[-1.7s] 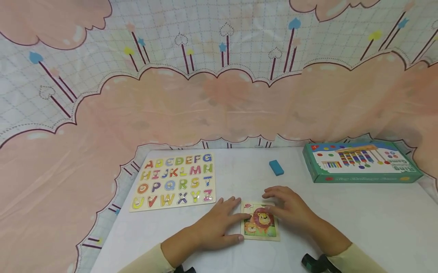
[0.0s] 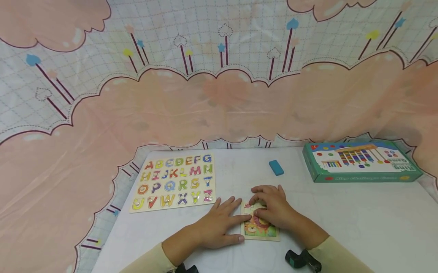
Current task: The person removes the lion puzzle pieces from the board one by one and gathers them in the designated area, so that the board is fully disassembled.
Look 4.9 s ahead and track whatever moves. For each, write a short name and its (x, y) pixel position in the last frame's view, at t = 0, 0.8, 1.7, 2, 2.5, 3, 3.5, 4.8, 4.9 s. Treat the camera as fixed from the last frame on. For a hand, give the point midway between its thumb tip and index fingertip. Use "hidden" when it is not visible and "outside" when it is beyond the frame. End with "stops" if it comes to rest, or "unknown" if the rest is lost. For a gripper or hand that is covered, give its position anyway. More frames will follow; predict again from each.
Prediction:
cream puzzle piece with pink corner: (249, 208) (250, 208) (249, 208) (250, 208) (256, 203) (276, 200) (285, 201) stops
right hand: (247, 208) (247, 208) (248, 207) (247, 206) (253, 199) (272, 195) (281, 197) stops

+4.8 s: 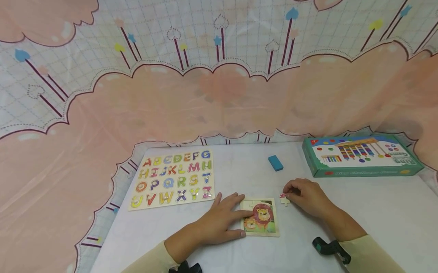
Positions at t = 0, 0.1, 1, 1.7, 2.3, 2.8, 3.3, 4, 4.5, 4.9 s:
right hand: (280, 194) (280, 192) (262, 195) (249, 205) (249, 205) (249, 206) (250, 207) (250, 208) (251, 205) (251, 203)

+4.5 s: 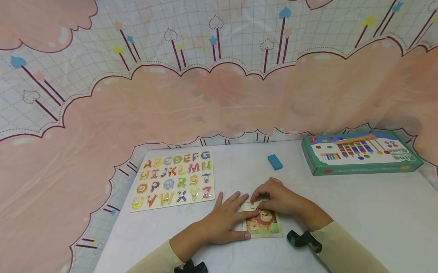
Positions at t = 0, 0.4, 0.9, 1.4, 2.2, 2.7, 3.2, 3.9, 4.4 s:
cream puzzle piece with mane top: (257, 205) (257, 204) (268, 196) (295, 195) (300, 196) hidden hidden hidden hidden
right hand: (250, 204) (250, 202) (261, 190) (286, 188) (292, 192) (277, 197) (264, 202) (261, 203) (260, 205)

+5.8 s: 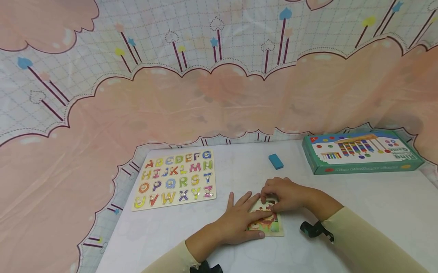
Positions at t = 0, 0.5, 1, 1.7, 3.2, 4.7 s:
puzzle piece with dark brown corner: (270, 204) (270, 203) (269, 203) (281, 200) (321, 197) (319, 197)
right hand: (261, 207) (261, 207) (263, 204) (275, 195) (308, 193) (254, 207)

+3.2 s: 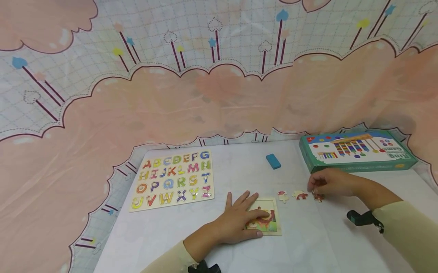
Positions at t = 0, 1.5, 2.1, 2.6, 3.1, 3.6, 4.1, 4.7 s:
left hand: (262, 224) (243, 232) (241, 231) (243, 229) stops
right hand: (305, 192) (252, 207) (244, 213) stops

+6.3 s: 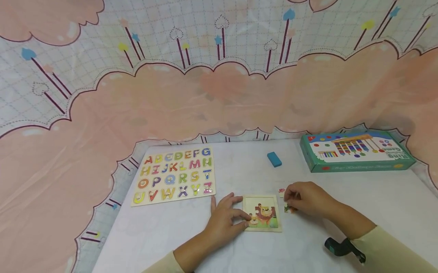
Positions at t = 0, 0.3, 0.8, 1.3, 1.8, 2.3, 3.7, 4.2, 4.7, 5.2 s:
red-orange lion mane puzzle piece: (262, 212) (262, 212) (262, 212) (262, 212) (262, 211) (262, 210) (267, 207) (283, 210) (301, 211) (306, 211)
left hand: (244, 222) (246, 222) (254, 226) stops
right hand: (281, 203) (274, 202) (258, 208) (255, 211) (255, 211) (255, 211) (259, 204) (274, 203) (293, 204) (296, 204)

